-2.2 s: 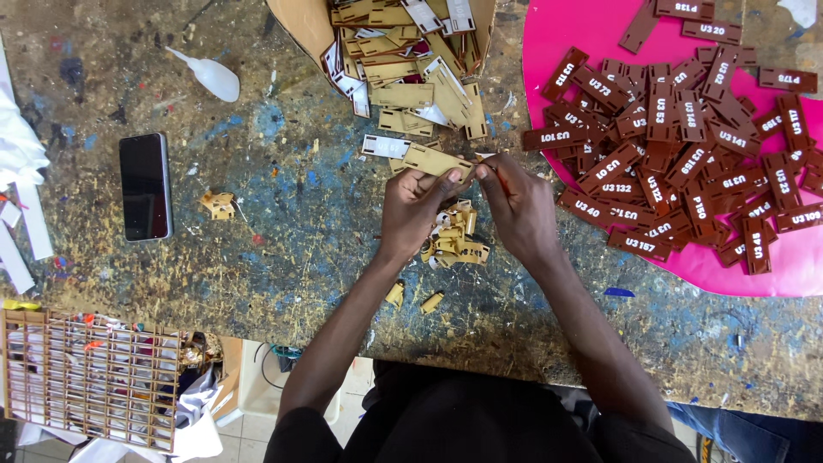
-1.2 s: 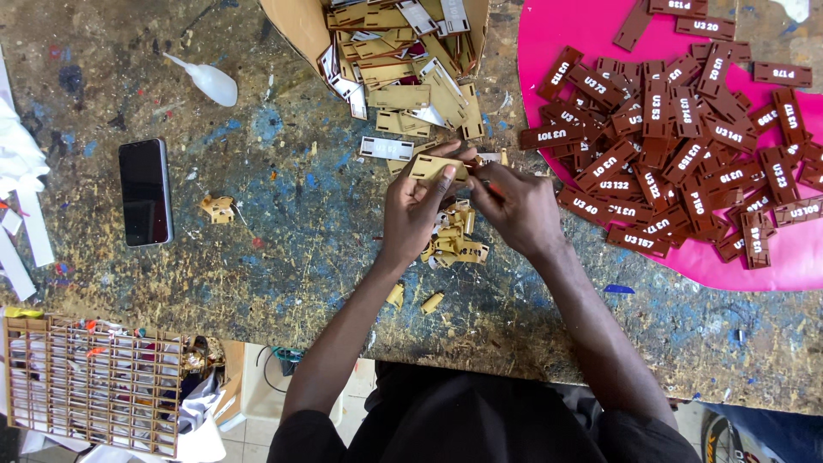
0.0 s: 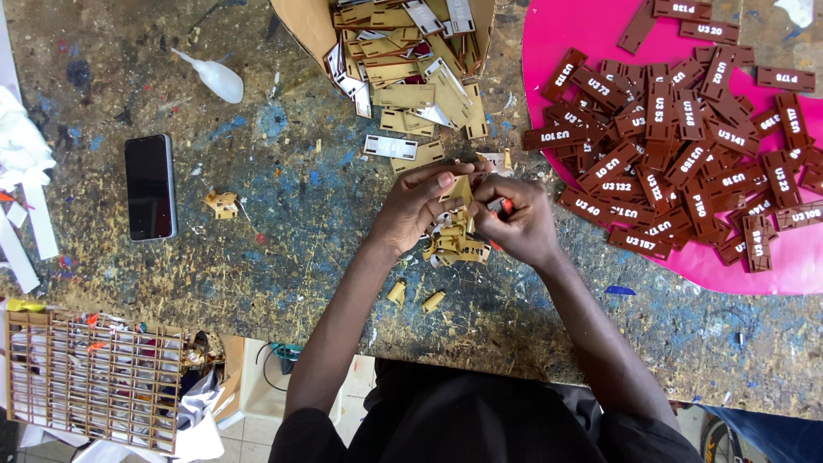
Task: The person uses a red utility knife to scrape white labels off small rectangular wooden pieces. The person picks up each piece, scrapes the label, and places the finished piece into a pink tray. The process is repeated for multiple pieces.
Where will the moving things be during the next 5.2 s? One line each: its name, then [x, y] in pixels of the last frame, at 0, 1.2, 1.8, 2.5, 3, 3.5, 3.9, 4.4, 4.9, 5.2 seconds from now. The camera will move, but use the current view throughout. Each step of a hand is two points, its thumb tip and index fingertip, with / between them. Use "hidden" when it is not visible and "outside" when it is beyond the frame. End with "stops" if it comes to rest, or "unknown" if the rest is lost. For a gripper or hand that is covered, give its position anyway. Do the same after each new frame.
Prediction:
red utility knife: [503, 211] [500, 222] [485, 227] [485, 214] [491, 224] [499, 200] [617, 205] [501, 223] [500, 212] [495, 209]
brown rectangular tag marked U3 102: [453, 188] [432, 146] [446, 148] [470, 159] [442, 148] [454, 169] [593, 128] [601, 129] stops
brown rectangular tag marked U3 52: [390, 148] [390, 148] [390, 148] [390, 148] [390, 148] [390, 148] [394, 147] [388, 170] [448, 168] [429, 147]
tan backing paper: [459, 199] [430, 182] [428, 194] [449, 209] [421, 231] hidden hidden hidden hidden hidden
left hand: [452, 177]/[469, 164] [408, 157]/[421, 125] [426, 163]/[432, 130] [458, 178]/[463, 146] [410, 147]/[432, 129] [461, 181]/[442, 152] [394, 159]/[397, 137] [401, 181]/[391, 162] [454, 180]/[447, 151] [436, 153]/[435, 150]
right hand: [474, 206]/[475, 213] [455, 213]/[459, 180] [447, 239]/[449, 234] [459, 207]/[462, 195] [455, 227]/[460, 221] [467, 197]/[469, 185] [602, 129]/[615, 122] [513, 183]/[507, 160] [483, 174]/[486, 162] [481, 169]/[484, 165]

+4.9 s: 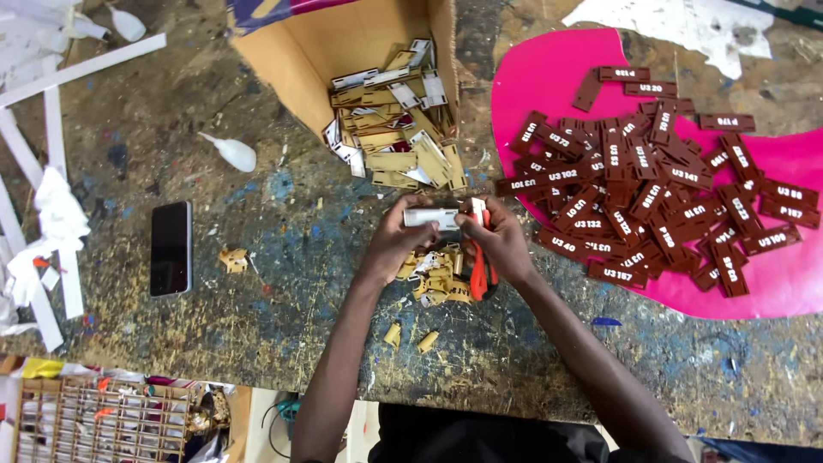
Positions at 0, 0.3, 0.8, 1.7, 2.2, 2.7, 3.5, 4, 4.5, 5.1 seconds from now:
red utility knife: [481, 255] [476, 253] [467, 217] [463, 213] [463, 214] [474, 219] [483, 247] [478, 263] [494, 245] [459, 261]
brown rectangular tag marked U3 52: [431, 219] [412, 201] [411, 204] [415, 209] [417, 212] [410, 207] [434, 222] [427, 218] [415, 205] [426, 204]
white paper label: hidden hidden hidden hidden hidden hidden [437, 227] [436, 248] hidden hidden
left hand: [437, 229]/[430, 204] [419, 206]/[418, 204] [422, 218]/[422, 215] [428, 221]/[430, 210] [432, 223]/[434, 202] [410, 211]/[418, 190] [425, 218]/[442, 209] [425, 219]/[438, 204] [374, 201]/[421, 181] [390, 213]/[415, 175]
right hand: [462, 222]/[465, 211] [460, 218]/[463, 214] [451, 214]/[450, 218] [451, 210]/[454, 225] [450, 214]/[461, 220] [447, 223]/[453, 218] [451, 227]/[453, 232] [458, 282]/[459, 283] [451, 244]/[448, 229] [446, 212]/[435, 221]

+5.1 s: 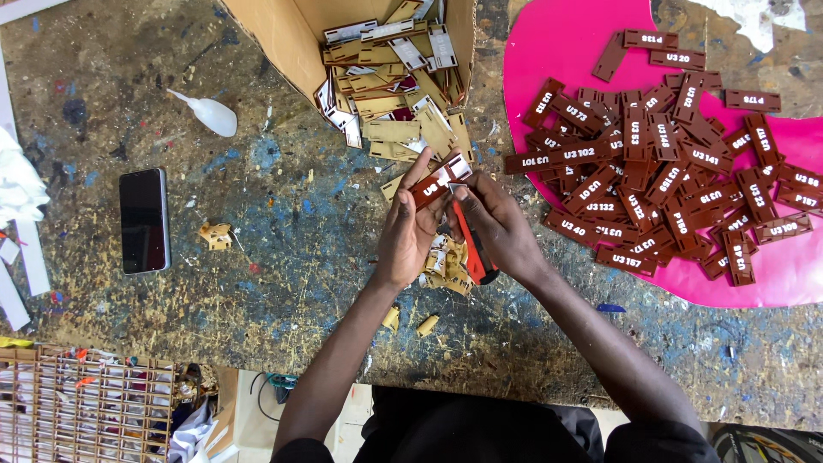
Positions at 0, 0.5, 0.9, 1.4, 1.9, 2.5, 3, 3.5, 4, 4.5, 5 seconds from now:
red utility knife: [472, 244] [475, 247] [474, 245] [475, 248] [472, 247] [473, 248] [475, 251] [475, 249] [474, 253] [485, 246] [479, 206]
left hand: [397, 189]/[425, 146] [412, 194]/[440, 151] [407, 189]/[444, 157] [413, 195]/[448, 161] [411, 194]/[446, 157] [415, 199]/[445, 161] [416, 203]/[444, 162] [414, 196]/[444, 161] [420, 205]/[447, 165] [415, 193]/[443, 158] [428, 201]/[447, 160]

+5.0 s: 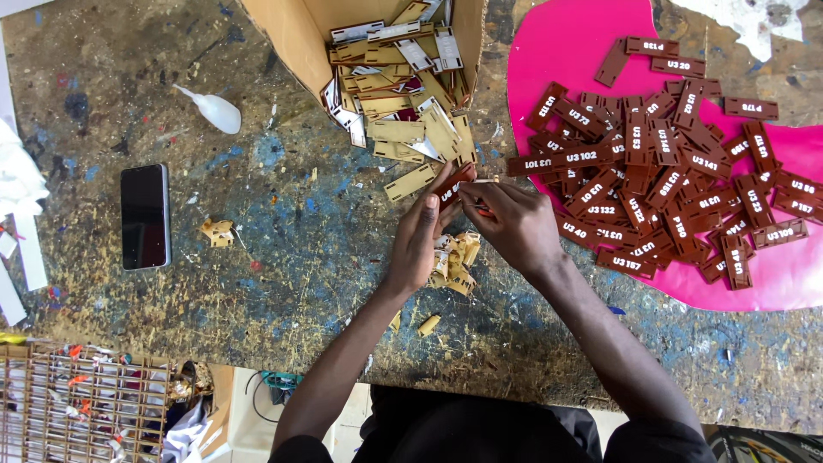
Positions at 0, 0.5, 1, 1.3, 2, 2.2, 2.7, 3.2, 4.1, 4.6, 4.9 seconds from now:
red utility knife: [482, 207] [486, 209] [505, 214] [507, 227] [484, 244] [473, 242] [476, 245] [480, 248] [476, 250] [471, 248] [481, 215]
left hand: [432, 201]/[452, 161] [444, 206]/[460, 169] [408, 190]/[435, 160] [407, 189]/[431, 155] [404, 191]/[430, 156] [403, 192]/[424, 155] [423, 197]/[439, 162] [426, 200]/[436, 163] [435, 202]/[445, 168] [439, 201]/[449, 168] [434, 198]/[441, 160]
right hand: [464, 197]/[461, 188] [473, 201]/[472, 192] [472, 216]/[466, 204] [474, 210]/[474, 209] [473, 211]/[465, 205] [458, 207]/[454, 210] [460, 197]/[455, 204] [458, 195]/[450, 204] [463, 192]/[456, 201] [465, 192]/[459, 200] [456, 203]/[463, 198]

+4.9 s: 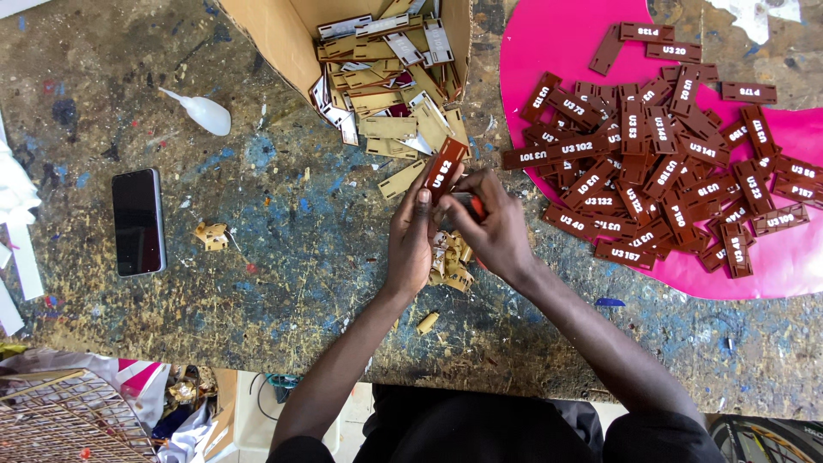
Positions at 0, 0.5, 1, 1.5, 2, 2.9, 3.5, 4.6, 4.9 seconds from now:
red utility knife: [476, 211] [475, 206] [480, 208] [502, 205] [494, 218] [494, 218] [488, 202] [510, 228] [497, 248]
brown rectangular tag marked U3 52: [444, 171] [456, 174] [463, 177] [450, 179] [437, 173] [451, 179] [450, 182] [466, 182] [423, 211]
left hand: [427, 195]/[434, 155] [445, 206]/[448, 160] [450, 208]/[457, 163] [414, 199]/[435, 170] [409, 190]/[434, 160] [424, 200]/[437, 166] [423, 204]/[436, 172] [403, 197]/[419, 188] [416, 202]/[414, 173]
right hand: [451, 200]/[457, 194] [459, 196]/[456, 190] [468, 192]/[461, 188] [471, 198]/[469, 195] [465, 218]/[466, 223] [467, 183]/[467, 188] [467, 192]/[468, 196] [474, 180]/[490, 203] [458, 217]/[448, 209]

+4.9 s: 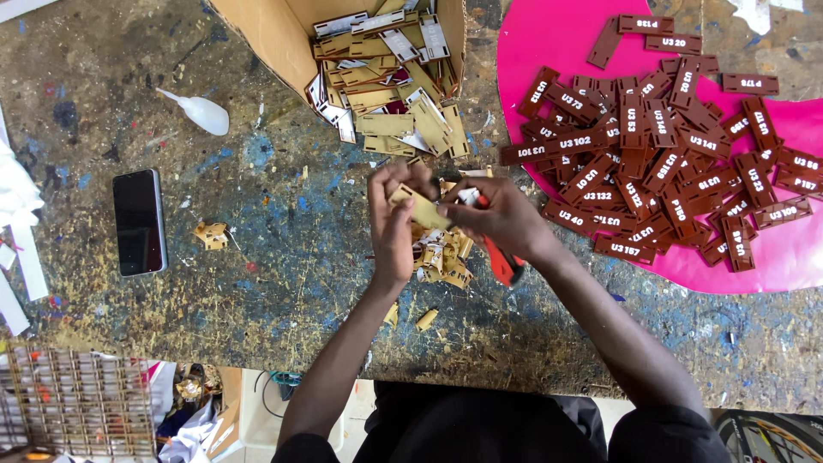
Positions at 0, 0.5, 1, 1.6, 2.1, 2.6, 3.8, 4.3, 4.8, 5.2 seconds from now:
red utility knife: [495, 244] [484, 231] [466, 194] hidden hidden [472, 208] [505, 238] [492, 248] [481, 249] [532, 202]
brown rectangular tag marked U3 52: [420, 208] [405, 164] [408, 169] [410, 172] [410, 176] [420, 178] [490, 191] [450, 183] [391, 165] [439, 188]
tan backing paper: hidden hidden hidden hidden hidden hidden [488, 198] [450, 187] [453, 255] hidden
left hand: [413, 199]/[410, 170] [420, 186]/[413, 158] [426, 185]/[424, 165] [428, 188]/[428, 169] [433, 192]/[429, 168] [430, 191]/[420, 157] [416, 183]/[430, 158] [438, 199]/[461, 174] [392, 169]/[394, 142] [444, 203]/[428, 159]
right hand: [455, 214]/[445, 206] [473, 186]/[464, 185] [456, 188]/[448, 192] [451, 188]/[448, 200] [453, 193]/[452, 205] [440, 200]/[446, 205] [488, 210]/[498, 219] [464, 204]/[469, 214] [451, 267]/[461, 262] [474, 205]/[477, 171]

